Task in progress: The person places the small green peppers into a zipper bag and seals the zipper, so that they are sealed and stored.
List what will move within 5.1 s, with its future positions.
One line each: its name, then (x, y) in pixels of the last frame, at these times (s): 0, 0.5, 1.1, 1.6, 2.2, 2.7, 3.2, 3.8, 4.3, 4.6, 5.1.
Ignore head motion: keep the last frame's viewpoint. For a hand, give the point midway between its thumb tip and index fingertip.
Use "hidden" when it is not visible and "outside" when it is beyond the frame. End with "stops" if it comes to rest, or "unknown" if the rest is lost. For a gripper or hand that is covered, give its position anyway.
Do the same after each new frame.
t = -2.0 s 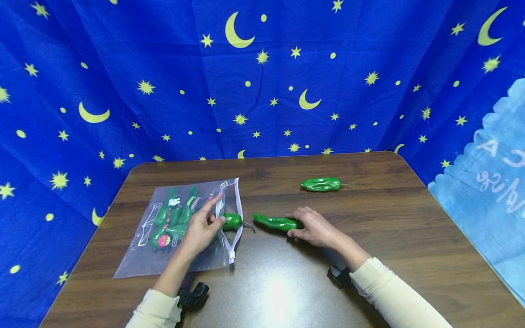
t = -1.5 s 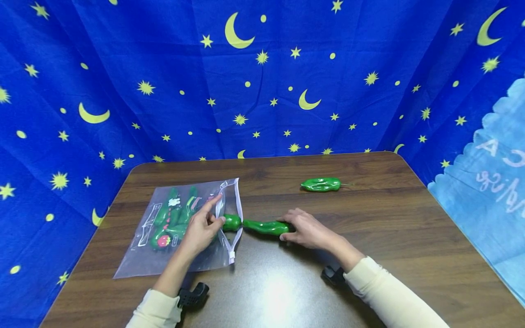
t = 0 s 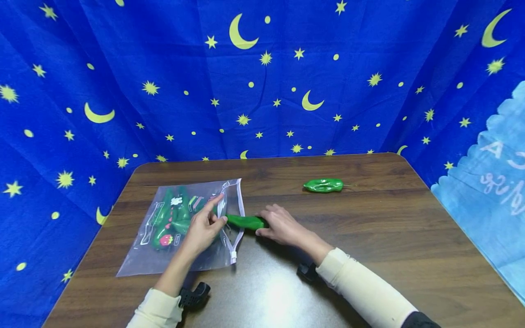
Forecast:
small green pepper: (245, 221) (236, 217) (229, 215) (227, 213) stops
right hand: (254, 225) (247, 222) (239, 220) (235, 217) (235, 215) (263, 204) (290, 192) (314, 182) (325, 180) (329, 181) (330, 184)

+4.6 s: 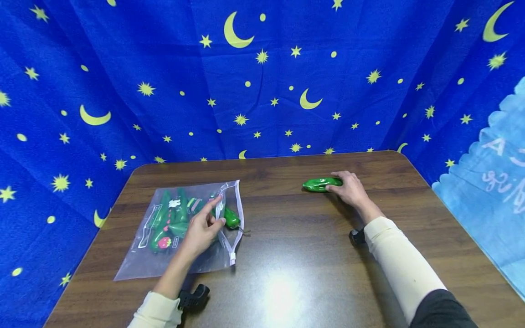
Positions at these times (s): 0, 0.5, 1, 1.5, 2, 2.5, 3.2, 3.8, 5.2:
small green pepper: (323, 184) (323, 185) (322, 187) (318, 190) (303, 197) (287, 214) (268, 223) (256, 225) (236, 222)
right hand: (328, 180) (329, 183) (327, 188) (322, 190) (307, 198) (292, 213) (273, 223) (263, 224) (243, 220)

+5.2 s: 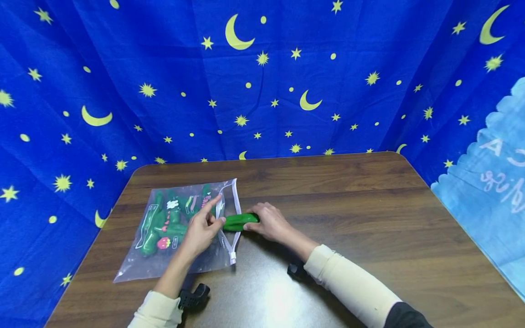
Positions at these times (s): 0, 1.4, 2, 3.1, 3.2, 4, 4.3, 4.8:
small green pepper: (237, 222) (226, 214) (221, 213) (217, 215) (217, 215) (216, 214) hidden hidden
right hand: (244, 220) (229, 217) (224, 216) (236, 218) (237, 218) (233, 217) (228, 220) (237, 219)

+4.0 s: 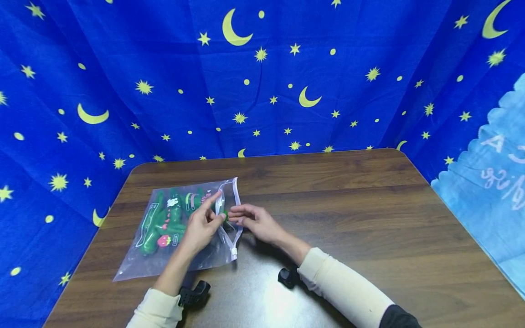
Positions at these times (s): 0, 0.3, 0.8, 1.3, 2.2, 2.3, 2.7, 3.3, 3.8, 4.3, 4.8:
left hand: (220, 204) (221, 203) (222, 203) (225, 202) (221, 207) (220, 209) (217, 245) (231, 272) (232, 265) (229, 263) (227, 268)
right hand: (232, 216) (226, 219) (235, 217) (249, 225) (235, 256) (234, 258) (235, 258) (236, 256) (235, 255) (233, 256) (231, 247)

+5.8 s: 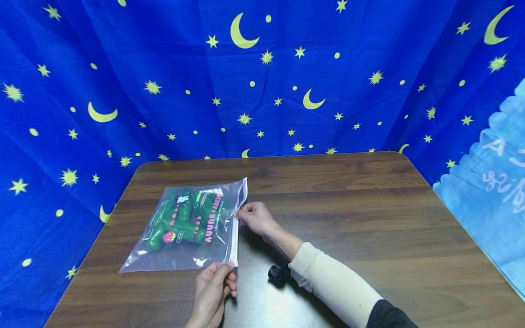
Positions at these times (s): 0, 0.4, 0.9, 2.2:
right hand: (236, 218) (238, 211) (241, 201) (238, 183)

